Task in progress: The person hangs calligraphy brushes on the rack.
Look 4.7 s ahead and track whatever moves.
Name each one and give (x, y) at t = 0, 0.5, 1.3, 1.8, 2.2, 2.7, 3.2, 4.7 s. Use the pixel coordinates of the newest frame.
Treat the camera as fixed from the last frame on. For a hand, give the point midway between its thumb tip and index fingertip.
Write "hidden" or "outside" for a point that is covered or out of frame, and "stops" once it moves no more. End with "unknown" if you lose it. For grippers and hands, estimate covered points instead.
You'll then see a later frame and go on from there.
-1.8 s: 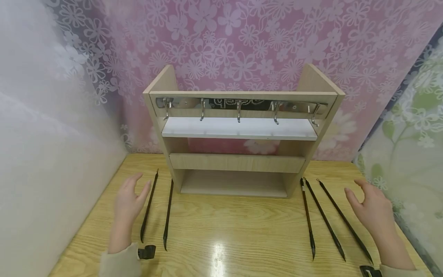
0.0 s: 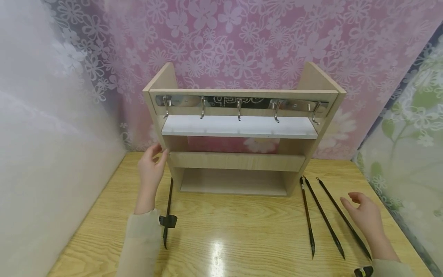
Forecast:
black calligraphy brush: (345, 219) (345, 219) (345, 219) (346, 219) (346, 219) (346, 214) (347, 203) (335, 186)
right hand: (349, 196) (348, 201) (345, 208) (345, 209) (345, 211) (348, 208) (349, 198) (338, 188)

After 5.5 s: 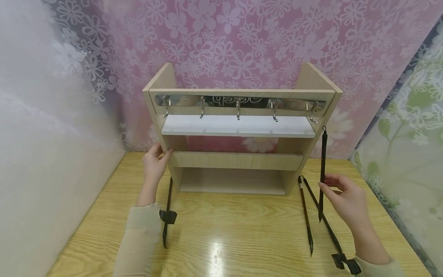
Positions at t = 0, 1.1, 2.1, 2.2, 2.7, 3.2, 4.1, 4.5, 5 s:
black calligraphy brush: (323, 176) (315, 168) (318, 172) (318, 173) (322, 173) (320, 169) (318, 168) stops
right hand: (324, 180) (317, 175) (320, 178) (321, 178) (324, 177) (320, 173) stops

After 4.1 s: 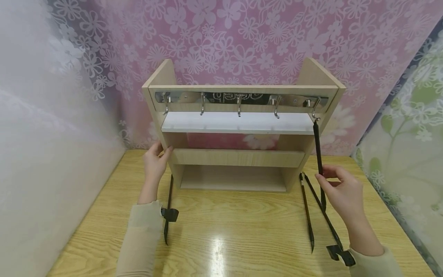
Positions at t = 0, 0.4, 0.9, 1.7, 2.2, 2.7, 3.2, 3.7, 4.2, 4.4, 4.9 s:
black calligraphy brush: (320, 165) (321, 166) (319, 164) (305, 159) (300, 155) stops
right hand: (322, 171) (324, 170) (321, 170) (305, 165) (300, 162) (299, 160) (302, 162) (307, 167) (313, 172) (315, 174) (321, 182)

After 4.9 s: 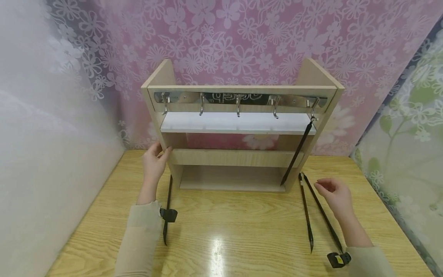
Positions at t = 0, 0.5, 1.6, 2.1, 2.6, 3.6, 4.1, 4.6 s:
black calligraphy brush: (323, 213) (323, 213) (323, 213) (323, 212) (322, 212) (323, 210) (326, 200) (330, 190)
right hand: (320, 182) (323, 188) (326, 202) (324, 205) (324, 208) (326, 207) (331, 200) (332, 193)

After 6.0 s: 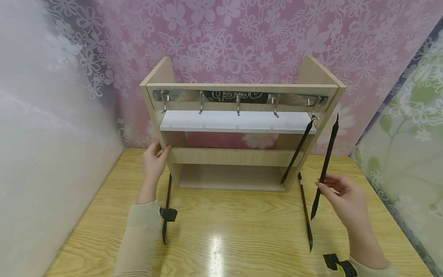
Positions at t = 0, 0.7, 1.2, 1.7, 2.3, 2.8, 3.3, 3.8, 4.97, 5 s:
black calligraphy brush: (325, 168) (300, 165) (285, 165) (282, 167) (281, 167) (281, 166) (280, 165) (275, 163) (269, 155) (269, 155)
right hand: (322, 180) (301, 176) (288, 176) (285, 176) (284, 176) (284, 175) (283, 174) (278, 172) (270, 164) (270, 164)

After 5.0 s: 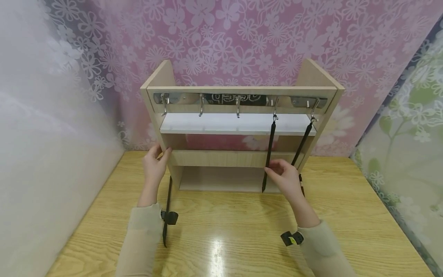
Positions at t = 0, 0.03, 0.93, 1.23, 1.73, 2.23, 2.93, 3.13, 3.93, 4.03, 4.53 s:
right hand: (270, 165) (270, 165) (277, 170) (285, 174) (293, 180) (300, 184) (309, 190) (310, 191) (310, 192) stops

